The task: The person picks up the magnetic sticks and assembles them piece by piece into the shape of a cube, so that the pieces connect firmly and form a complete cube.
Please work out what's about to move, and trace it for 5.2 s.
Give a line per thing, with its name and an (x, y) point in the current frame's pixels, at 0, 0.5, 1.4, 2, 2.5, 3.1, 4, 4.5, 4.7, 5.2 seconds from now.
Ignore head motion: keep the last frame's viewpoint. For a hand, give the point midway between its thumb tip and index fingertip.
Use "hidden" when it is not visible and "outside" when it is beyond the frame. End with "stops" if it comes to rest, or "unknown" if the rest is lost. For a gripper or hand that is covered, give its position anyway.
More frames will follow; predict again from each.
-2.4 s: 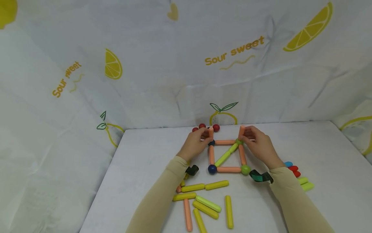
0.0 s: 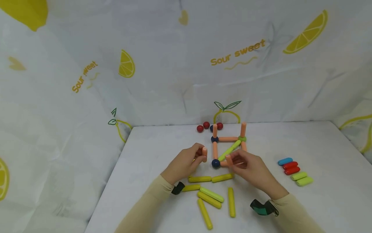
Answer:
magnetic stick square frame: (230, 150) (230, 150) (230, 151) (213, 149) (202, 148) (200, 149) (196, 149) stops
pink magnetic stick: (215, 131) (215, 131) (215, 131) (199, 130) (190, 130) stops
pink magnetic stick: (243, 130) (243, 130) (243, 130) (225, 128) (216, 128) stops
pink magnetic stick: (205, 153) (215, 152) (216, 154) (200, 152) (191, 153) stops
pink magnetic stick: (230, 161) (247, 153) (248, 156) (229, 152) (219, 152) (221, 151) (219, 152) stops
yellow magnetic stick: (185, 163) (185, 163) (185, 163) (185, 163) (185, 163) (185, 163) (176, 166) (170, 159) (168, 154) (160, 148)
red magnetic ball: (220, 126) (220, 126) (220, 126) (220, 126) (220, 126) (220, 126) (220, 126) (220, 126) (220, 126) (229, 128)
left hand: (211, 156) (221, 154) (223, 160) (206, 159) (196, 161) (195, 161) (188, 163) (186, 166) (184, 162) (184, 157)
right hand: (233, 164) (250, 155) (253, 163) (234, 158) (225, 158) (223, 155) (225, 159) (227, 124) (224, 125) (232, 130)

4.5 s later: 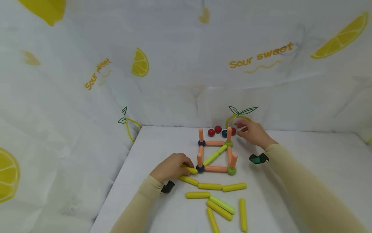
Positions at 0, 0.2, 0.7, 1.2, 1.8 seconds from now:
yellow magnetic stick: (190, 170) (188, 164) (186, 161) (211, 163) (218, 163)
red magnetic ball: (233, 131) (233, 131) (245, 135) (233, 154) (236, 158)
left hand: (196, 172) (195, 168) (196, 163) (219, 156) (227, 160)
right hand: (241, 130) (237, 130) (247, 137) (237, 156) (234, 159)

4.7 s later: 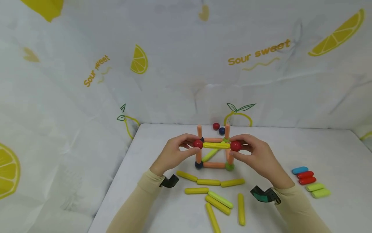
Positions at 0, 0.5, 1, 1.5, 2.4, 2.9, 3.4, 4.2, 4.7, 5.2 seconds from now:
long lime magnetic stick: (220, 199) (220, 199) (220, 199) (220, 199) (220, 199) (220, 199) (225, 200) (223, 178) (220, 175) (220, 175)
short lime magnetic stick: (321, 193) (321, 193) (321, 193) (321, 193) (321, 193) (321, 193) (324, 194) (254, 176) (240, 174) (237, 169)
left hand: (204, 146) (204, 148) (203, 147) (203, 147) (201, 144) (227, 198) (228, 201) (227, 181) (224, 177) (226, 176)
right hand: (235, 148) (236, 149) (234, 147) (233, 148) (235, 147) (282, 158) (327, 197) (256, 178) (241, 177) (240, 169)

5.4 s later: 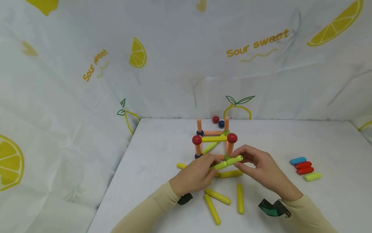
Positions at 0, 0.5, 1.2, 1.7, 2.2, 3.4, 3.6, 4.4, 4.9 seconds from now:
pink magnetic stick: (199, 125) (199, 125) (199, 125) (199, 125) (199, 125) (198, 125) (201, 125) (224, 124) (227, 125)
pink magnetic stick: (227, 124) (227, 124) (227, 124) (227, 124) (227, 124) (225, 125) (228, 126) (232, 149) (233, 151)
pink magnetic stick: (230, 149) (230, 149) (230, 149) (230, 149) (230, 149) (229, 151) (230, 154) (200, 155) (200, 153)
yellow magnetic stick: (214, 138) (214, 138) (214, 138) (214, 138) (214, 138) (213, 140) (214, 141) (196, 131) (199, 125)
red magnetic ball: (232, 138) (232, 138) (232, 138) (232, 138) (232, 140) (231, 141) (232, 143) (199, 146) (198, 144)
red magnetic ball: (196, 140) (196, 140) (196, 140) (196, 140) (196, 140) (195, 140) (195, 139) (194, 120) (197, 117)
long lime magnetic stick: (217, 166) (219, 157) (216, 154) (218, 149) (218, 148) (208, 151) (208, 151) hidden hidden
short lime magnetic stick: (235, 160) (231, 156) (225, 154) (224, 147) (223, 146) (221, 146) (221, 147) hidden hidden
left hand: (225, 166) (221, 160) (217, 157) (223, 154) (222, 152) (199, 157) (201, 158) (198, 139) (193, 152)
right hand: (237, 160) (235, 159) (228, 158) (237, 138) (232, 142) (232, 132) (234, 133) (237, 156) (244, 140)

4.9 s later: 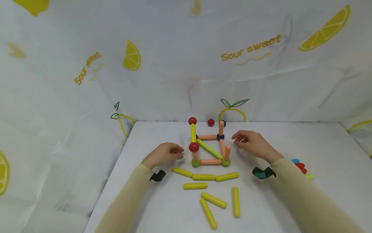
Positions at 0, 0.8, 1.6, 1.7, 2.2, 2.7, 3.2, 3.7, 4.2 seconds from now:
yellow magnetic stick: (183, 172) (179, 165) (204, 148) (209, 146) (214, 144) (213, 145) stops
blue magnetic ball: (224, 123) (228, 126) (234, 144) (234, 144) (233, 143) (231, 144) stops
left hand: (188, 155) (187, 169) (210, 151) (214, 148) (219, 146) (217, 146) (217, 145) (216, 180) (212, 181)
right hand: (238, 143) (232, 128) (237, 145) (236, 145) (235, 145) (233, 145) (232, 146) (250, 144) (307, 175)

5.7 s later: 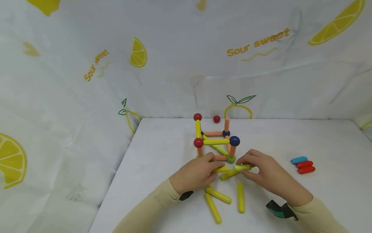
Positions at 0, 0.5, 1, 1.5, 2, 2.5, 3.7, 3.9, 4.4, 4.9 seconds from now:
pink magnetic stick: (227, 125) (227, 125) (227, 125) (227, 125) (227, 125) (227, 125) (227, 125) (227, 125) (231, 131) (239, 149)
pink magnetic stick: (232, 151) (232, 151) (232, 151) (232, 151) (232, 151) (232, 151) (232, 151) (232, 151) (224, 157) (207, 156)
pink magnetic stick: hidden hidden hidden (199, 130) hidden hidden hidden hidden (205, 124) (227, 125)
pink magnetic stick: (200, 152) (200, 152) (200, 152) (200, 152) (200, 152) (200, 152) (200, 152) (200, 152) (194, 146) hidden
yellow magnetic stick: (198, 129) (198, 129) (198, 129) (198, 129) (198, 129) (198, 129) (198, 129) (198, 129) (198, 122) (217, 115)
red magnetic ball: (198, 143) (198, 143) (198, 143) (198, 143) (198, 143) (198, 143) (198, 143) (198, 143) (193, 138) (198, 121)
red magnetic ball: (198, 117) (198, 117) (198, 117) (198, 117) (198, 117) (198, 117) (198, 117) (198, 117) (204, 114) (228, 115)
long lime magnetic stick: hidden hidden hidden hidden hidden hidden hidden hidden (202, 133) (218, 129)
yellow magnetic stick: (216, 142) (216, 142) (216, 142) (216, 142) (216, 142) (216, 142) (216, 142) (216, 142) (209, 143) (201, 133)
blue magnetic ball: (234, 140) (234, 140) (234, 140) (234, 140) (234, 140) (234, 142) (233, 143) (233, 143) (226, 149) (204, 148)
yellow magnetic stick: (220, 169) (221, 167) (223, 158) (222, 156) (220, 151) (220, 149) (209, 153) (209, 153) (204, 152) hidden
short lime magnetic stick: (242, 167) (238, 167) (232, 157) (229, 155) (226, 149) (225, 148) (222, 148) (222, 148) (217, 151) hidden
left hand: (225, 172) (225, 169) (224, 160) (224, 159) (225, 156) (223, 154) (199, 159) (199, 161) (199, 155) (202, 140)
right hand: (243, 171) (240, 171) (237, 161) (237, 159) (235, 143) (233, 144) (242, 127) (237, 129) (235, 138) (243, 157)

